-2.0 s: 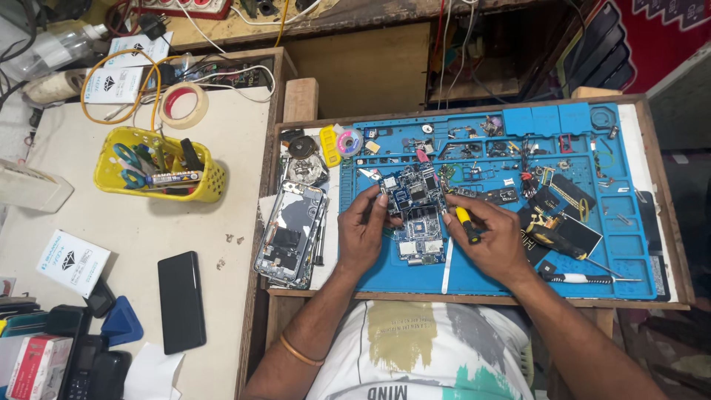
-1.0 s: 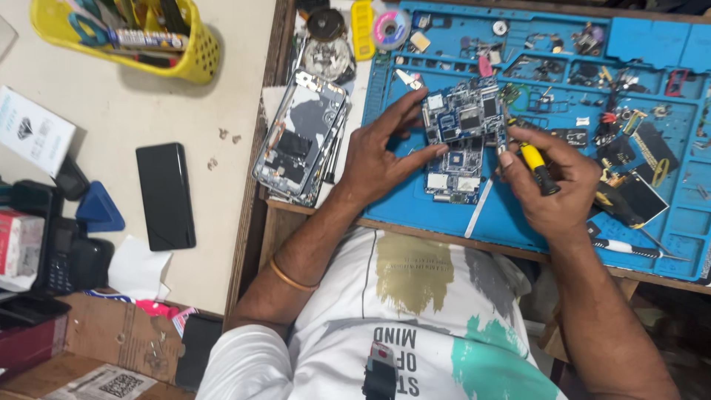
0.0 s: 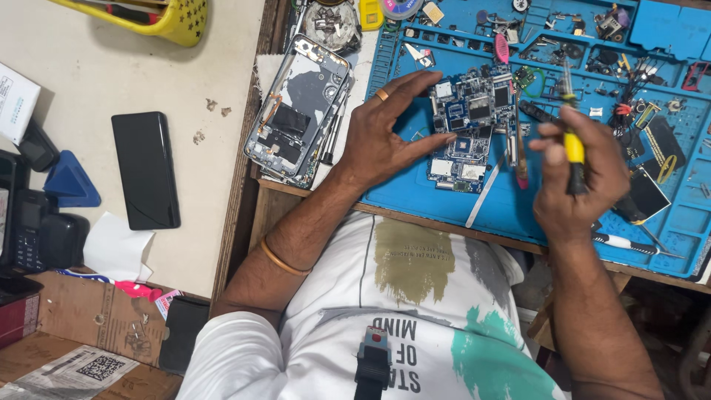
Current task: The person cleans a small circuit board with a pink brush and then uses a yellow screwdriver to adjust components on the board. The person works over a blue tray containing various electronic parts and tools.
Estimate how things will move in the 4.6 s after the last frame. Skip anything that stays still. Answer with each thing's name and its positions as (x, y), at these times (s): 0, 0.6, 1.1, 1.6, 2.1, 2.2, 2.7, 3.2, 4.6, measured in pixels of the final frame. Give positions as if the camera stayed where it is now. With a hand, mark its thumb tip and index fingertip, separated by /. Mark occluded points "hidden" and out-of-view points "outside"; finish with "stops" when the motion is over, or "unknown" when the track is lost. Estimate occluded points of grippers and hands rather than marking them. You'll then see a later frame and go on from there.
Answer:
small blue circuit board with black chips: (472, 102) (476, 121) (478, 123) (477, 106) (477, 105) (477, 106) (474, 102) (478, 95) (497, 93)
yellow and black screwdriver: (572, 139) (494, 171) (494, 183) (540, 156) (552, 148) (569, 136) (559, 150) (596, 135) (557, 132)
left hand: (452, 144)/(438, 74) (455, 153)/(453, 92) (451, 153)/(453, 93) (457, 146)/(446, 81) (454, 147)/(444, 83) (454, 147)/(444, 84) (451, 136)/(441, 86) (453, 132)/(442, 70) (466, 142)/(458, 63)
right hand: (549, 148)/(559, 116) (480, 168)/(482, 150) (480, 176)/(479, 163) (530, 150)/(532, 132) (548, 140)/(542, 125) (567, 131)/(560, 120) (555, 142)/(546, 127) (579, 122)/(573, 104) (537, 122)/(516, 124)

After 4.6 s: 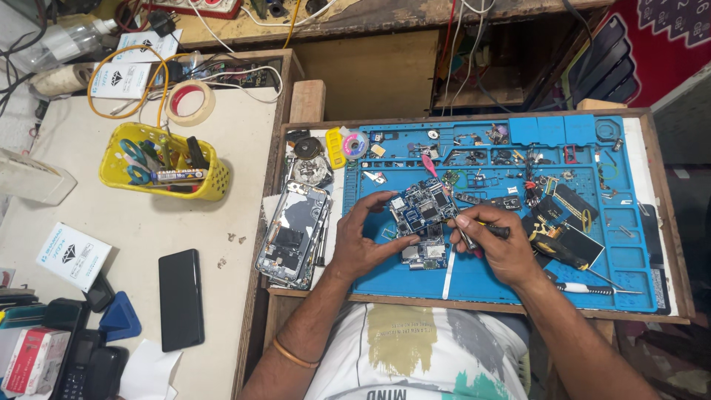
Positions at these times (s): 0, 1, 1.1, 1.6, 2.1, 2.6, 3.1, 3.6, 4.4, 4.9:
small blue circuit board with black chips: (423, 207) (421, 208) (418, 212) (416, 215) (415, 217) (413, 223) (415, 228) (416, 231) (414, 224) (412, 224)
yellow and black screwdriver: (480, 226) (479, 225) (476, 226) (475, 227) (472, 229) (466, 235) (463, 245) (461, 242) stops
left hand: (415, 243)/(392, 193) (414, 245)/(392, 192) (416, 248)/(396, 194) (417, 251)/(399, 197) (417, 252)/(401, 196) (411, 253)/(403, 202) (404, 245)/(390, 207) (407, 245)/(387, 215) (416, 256)/(380, 209) (417, 256)/(392, 206)
right hand: (462, 221)/(452, 226) (460, 222)/(448, 228) (459, 224)/(447, 229) (457, 227)/(445, 231) (456, 229)/(445, 235) (450, 237)/(442, 244) (444, 249)/(447, 242) (443, 245)/(446, 237) (449, 243)/(443, 242) (448, 244)/(442, 242)

